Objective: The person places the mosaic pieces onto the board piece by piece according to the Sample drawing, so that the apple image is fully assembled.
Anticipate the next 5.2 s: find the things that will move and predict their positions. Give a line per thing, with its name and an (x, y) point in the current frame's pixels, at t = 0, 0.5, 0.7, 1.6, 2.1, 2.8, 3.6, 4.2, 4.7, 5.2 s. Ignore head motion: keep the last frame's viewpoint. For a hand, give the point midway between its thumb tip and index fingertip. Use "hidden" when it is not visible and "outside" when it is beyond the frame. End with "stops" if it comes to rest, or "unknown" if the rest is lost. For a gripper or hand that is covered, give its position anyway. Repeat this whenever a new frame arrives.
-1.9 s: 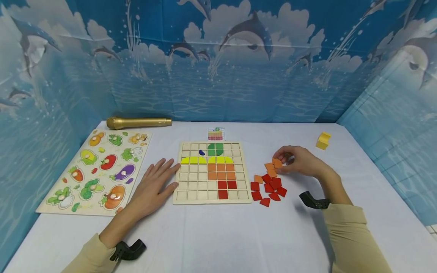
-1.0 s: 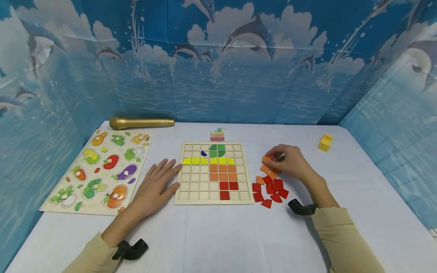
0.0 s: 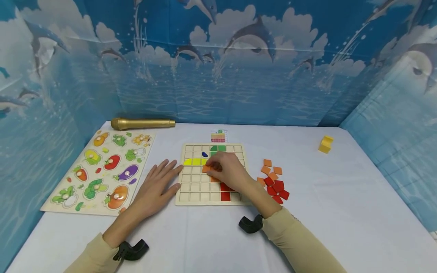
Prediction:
orange square mosaic piece: (268, 162) (268, 162) (268, 162) (268, 162) (264, 155) (222, 174) (205, 178) stops
right hand: (212, 170) (213, 169) (223, 163) (275, 162) (269, 157) (228, 175) (213, 181) (243, 163) (270, 166) (269, 164)

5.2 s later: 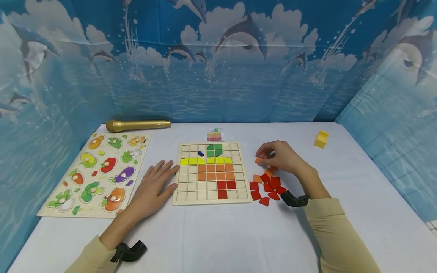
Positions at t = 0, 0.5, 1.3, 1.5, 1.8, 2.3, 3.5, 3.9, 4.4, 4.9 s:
orange square mosaic piece: (259, 161) (248, 158) (195, 168) stops
orange square mosaic piece: (272, 168) (272, 168) (272, 168) (272, 168) (272, 168) (272, 168) (274, 165) (266, 158) (220, 165) (193, 167)
right hand: (264, 160) (252, 161) (200, 168) (197, 170) (199, 170) (226, 163) (279, 166) (272, 158) (226, 166) (198, 167)

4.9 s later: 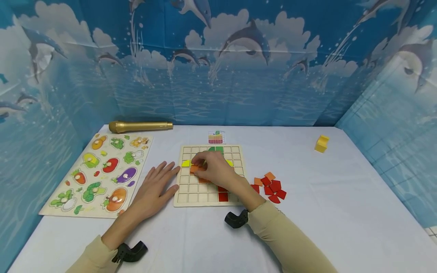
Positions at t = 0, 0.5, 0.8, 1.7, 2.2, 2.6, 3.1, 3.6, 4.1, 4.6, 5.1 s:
orange square mosaic piece: (195, 168) (186, 170) stops
orange square mosaic piece: (270, 176) (270, 176) (270, 176) (270, 176) (270, 176) (269, 176) (268, 174) (269, 171) (270, 167) (264, 167) (228, 164)
right hand: (199, 169) (191, 170) (191, 171) (245, 166) (274, 170) (275, 171) (276, 173) (276, 172) (278, 169) (272, 168) (235, 167)

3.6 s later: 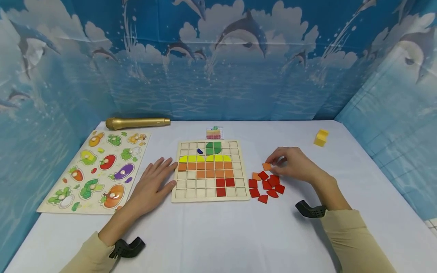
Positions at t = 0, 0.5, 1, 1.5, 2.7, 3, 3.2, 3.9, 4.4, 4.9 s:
orange square mosaic piece: (267, 166) (268, 163) (263, 162) (226, 160) (185, 166) (185, 166) (184, 168) (182, 174) stops
right hand: (275, 167) (277, 164) (270, 163) (233, 163) (191, 167) (191, 166) (190, 169) (188, 178) (209, 167) (253, 167)

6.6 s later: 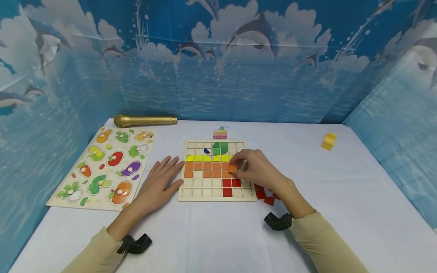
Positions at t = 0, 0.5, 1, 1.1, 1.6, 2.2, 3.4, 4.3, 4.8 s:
orange square mosaic piece: (233, 169) (201, 172) (198, 174) stops
red square mosaic piece: (270, 176) (270, 176) (270, 176) (270, 176) (270, 173) (270, 171) (216, 182) stops
right hand: (238, 170) (207, 173) (206, 176) (210, 174) (259, 170) (276, 172) (222, 185) (264, 182) (263, 180)

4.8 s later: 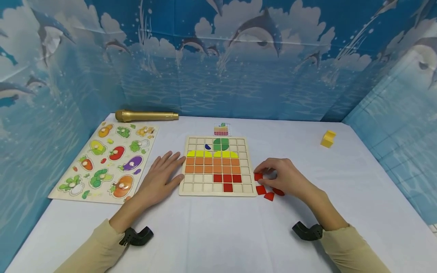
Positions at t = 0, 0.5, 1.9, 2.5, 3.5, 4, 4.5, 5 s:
red square mosaic piece: (258, 177) (261, 176) (218, 187) stops
red square mosaic piece: (281, 179) (281, 179) (281, 179) (281, 179) (274, 170) (250, 168) (222, 180) (209, 188)
right hand: (263, 177) (265, 178) (231, 182) (279, 176) (279, 172) (256, 171) (226, 182) (215, 189)

